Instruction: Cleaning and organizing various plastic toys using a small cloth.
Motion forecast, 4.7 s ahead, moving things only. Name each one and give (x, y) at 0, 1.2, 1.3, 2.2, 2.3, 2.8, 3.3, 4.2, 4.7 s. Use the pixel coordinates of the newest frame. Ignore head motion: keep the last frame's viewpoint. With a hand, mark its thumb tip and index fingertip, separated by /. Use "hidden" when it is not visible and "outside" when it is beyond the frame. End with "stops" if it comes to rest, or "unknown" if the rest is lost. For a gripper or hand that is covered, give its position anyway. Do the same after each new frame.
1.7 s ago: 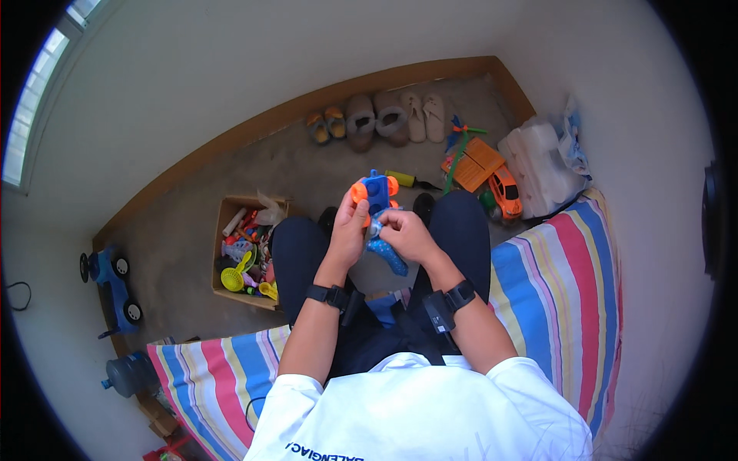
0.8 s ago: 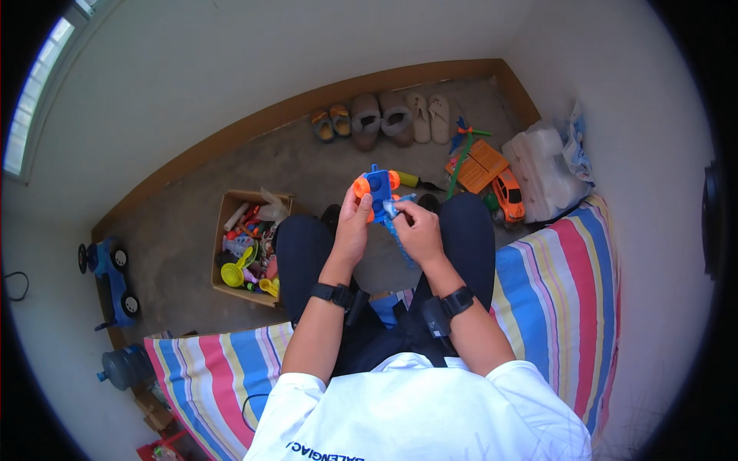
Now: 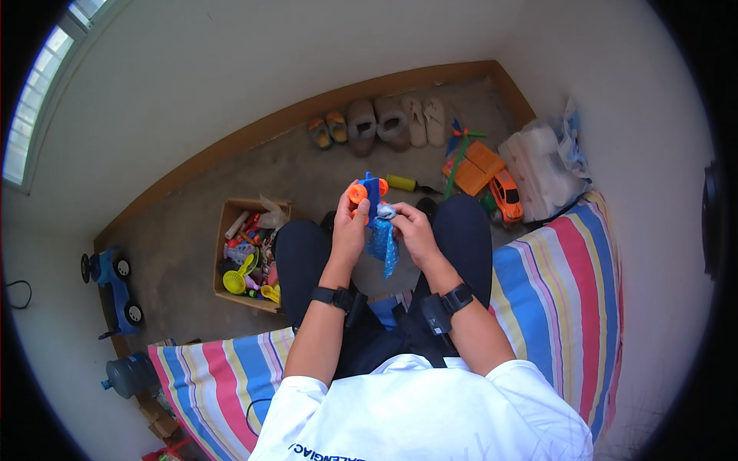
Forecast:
blue toy block car with orange wheels: (368, 197) (386, 197) (383, 196) (373, 201) (373, 204) (370, 204) (376, 206) (382, 209) (387, 208)
blue polka-dot cloth: (384, 240) (388, 231) (388, 229) (397, 181) (396, 187) (394, 195) (396, 207) (398, 205) (402, 198)
left hand: (368, 200)/(360, 181) (371, 202)/(369, 191) (372, 203)/(366, 188) (376, 211)/(363, 188) (380, 215)/(371, 191) (374, 207)/(365, 188) (377, 208)/(369, 194) (380, 207)/(376, 205) (387, 215)/(381, 208)
right hand: (388, 218)/(379, 213) (413, 201)/(402, 198) (413, 199)/(402, 197) (398, 208)/(395, 196) (393, 214)/(389, 200) (393, 216)/(388, 205) (394, 219)/(394, 207) (393, 214)/(406, 198) (398, 206)/(412, 199)

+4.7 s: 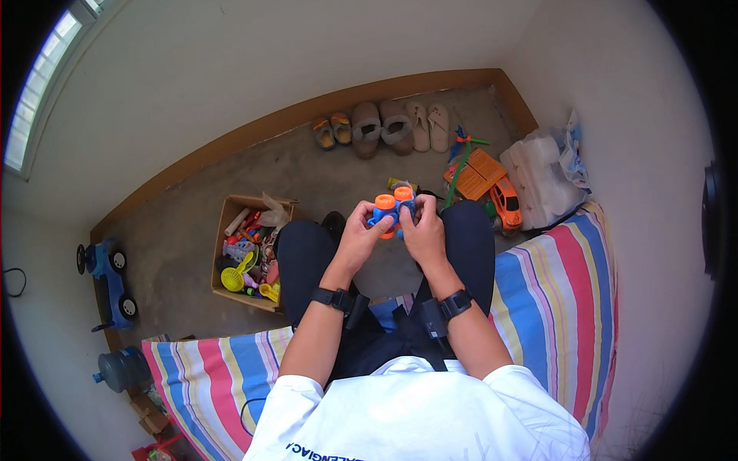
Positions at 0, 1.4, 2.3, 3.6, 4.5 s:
blue toy block car with orange wheels: (392, 211) (383, 202) (371, 195) (386, 204) (373, 195)
blue polka-dot cloth: (407, 202) (421, 194) (397, 211) (390, 222) (390, 223)
left hand: (391, 218)/(386, 211) (362, 201)/(368, 193) (352, 198)/(358, 189) (376, 207)/(378, 200) (346, 200)/(358, 185)
right hand: (402, 210)/(416, 202) (432, 205)/(423, 197) (410, 222)/(395, 203) (393, 229)/(386, 202) (390, 234)/(381, 214)

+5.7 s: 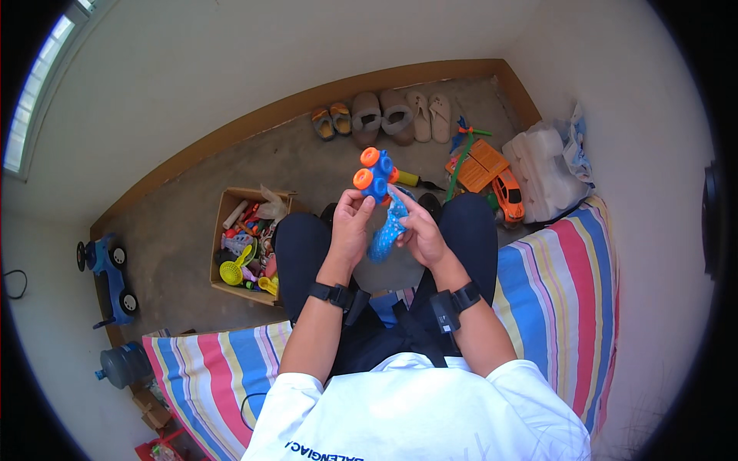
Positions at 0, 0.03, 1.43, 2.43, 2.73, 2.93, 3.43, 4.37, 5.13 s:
blue toy block car with orange wheels: (376, 175) (375, 175) (409, 183) (501, 210) (485, 204) hidden hidden hidden hidden
blue polka-dot cloth: (389, 228) (388, 228) (427, 208) (504, 220) (508, 212) (513, 214) (528, 220) (406, 239) (384, 232)
yellow toy strainer scoop: (233, 271) (233, 271) (233, 271) (233, 271) (233, 271) (237, 266) (233, 268) (370, 213) (363, 211)
left hand: (371, 197)/(369, 193) (370, 197)/(368, 193) (365, 197)/(372, 189) (267, 292)/(263, 289) (250, 288)/(232, 287) (247, 274)/(224, 270) (244, 272)/(223, 275) (353, 216)/(376, 202) (347, 209)/(373, 210)
right hand: (403, 220)/(389, 187) (403, 220)/(387, 188) (436, 189)/(430, 182) (504, 212)/(505, 216) (500, 204)/(505, 203) (509, 216)/(511, 216) (540, 200)/(541, 204) (411, 241)/(406, 230) (386, 253)/(379, 240)

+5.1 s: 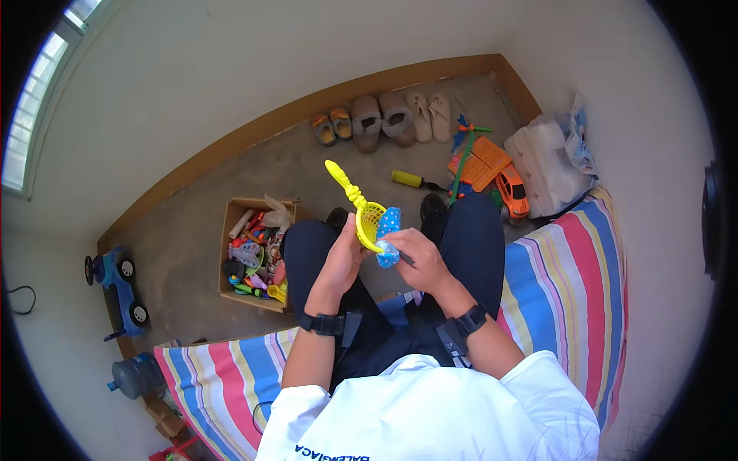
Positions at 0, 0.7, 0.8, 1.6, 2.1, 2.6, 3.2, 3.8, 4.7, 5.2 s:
blue polka-dot cloth: (389, 236) (392, 250) (391, 258) (392, 259) (400, 258) (387, 239) (392, 236) (395, 237) (396, 260) (399, 255)
yellow toy strainer scoop: (367, 217) (369, 231) (374, 232) (375, 233) (384, 231) (364, 218) (371, 222) (377, 226) (381, 238) (388, 228)
left hand: (350, 215)/(377, 214) (372, 229)/(377, 216) (378, 233)/(385, 221) (376, 236)/(379, 224) (393, 252)/(390, 237) (375, 232)/(374, 220) (375, 234)/(374, 225) (381, 242)/(378, 232) (379, 253)/(377, 237) (384, 250)/(380, 229)
right hand: (392, 257)/(384, 244) (391, 239)/(391, 223) (389, 240)/(387, 230) (395, 239)/(397, 235) (399, 231)/(405, 233) (399, 231)/(411, 210) (391, 237)/(391, 231) (399, 232)/(404, 226) (395, 246)/(401, 240) (398, 235)/(405, 233)

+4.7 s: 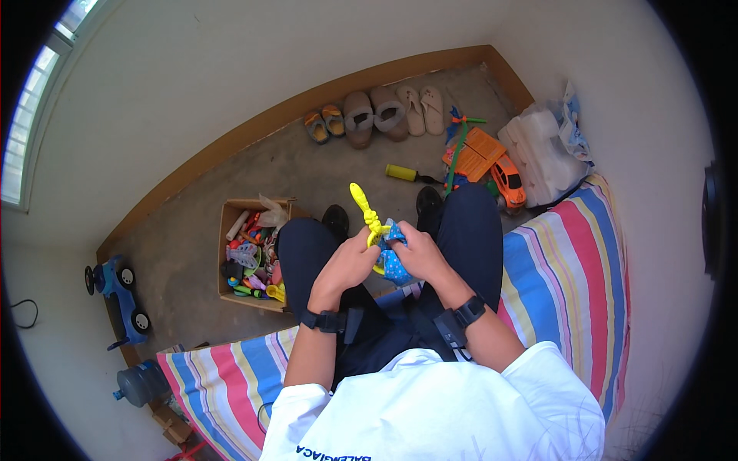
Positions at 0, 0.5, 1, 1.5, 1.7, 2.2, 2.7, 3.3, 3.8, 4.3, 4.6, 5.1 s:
blue polka-dot cloth: (393, 254) (396, 249) (396, 253) (391, 247) (393, 247) (394, 227) (394, 236) (393, 225) (389, 212) (393, 218) (391, 222) (400, 214)
yellow toy strainer scoop: (377, 232) (383, 221) (389, 229) (381, 217) (381, 220) (378, 229) (376, 233) (387, 242) (390, 234) (388, 239) (394, 244) (391, 233)
left hand: (375, 247)/(373, 232) (380, 244)/(376, 223) (377, 248)/(379, 238) (366, 232)/(367, 216) (377, 229)/(370, 214) (383, 231)/(376, 225) (358, 219)/(327, 196) (393, 239)/(380, 236) (386, 228)/(379, 229) (392, 241)/(378, 243) (395, 249)/(384, 249) (391, 240)/(381, 248)
right hand: (392, 240)/(397, 234) (394, 228)/(401, 227) (389, 238)/(395, 237) (387, 229)/(383, 226) (392, 230)/(393, 226) (394, 230)/(408, 212) (399, 226)/(400, 221) (402, 225)/(410, 218) (407, 218)/(408, 208) (412, 221)/(410, 196) (410, 222)/(404, 210) (410, 216)/(407, 206)

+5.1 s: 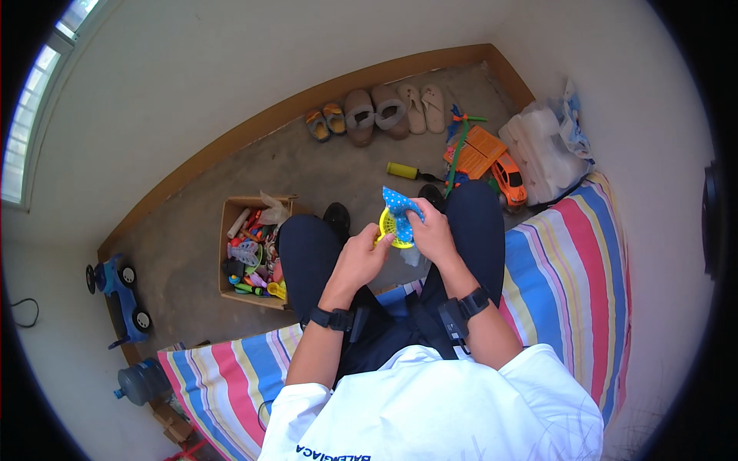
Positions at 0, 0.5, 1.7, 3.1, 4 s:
blue polka-dot cloth: (401, 211) (401, 215) (403, 214) (410, 214) (424, 215)
yellow toy strainer scoop: (392, 229) (388, 225) (386, 216) (379, 205) (412, 184)
left hand: (392, 236)/(382, 244) (391, 235)/(378, 239) (391, 234)/(380, 237) (373, 220)/(390, 223) (388, 229)/(402, 237)
right hand: (411, 212)/(408, 203) (410, 218)/(408, 201) (397, 220)/(406, 212) (404, 214)/(400, 207) (423, 204)/(414, 203)

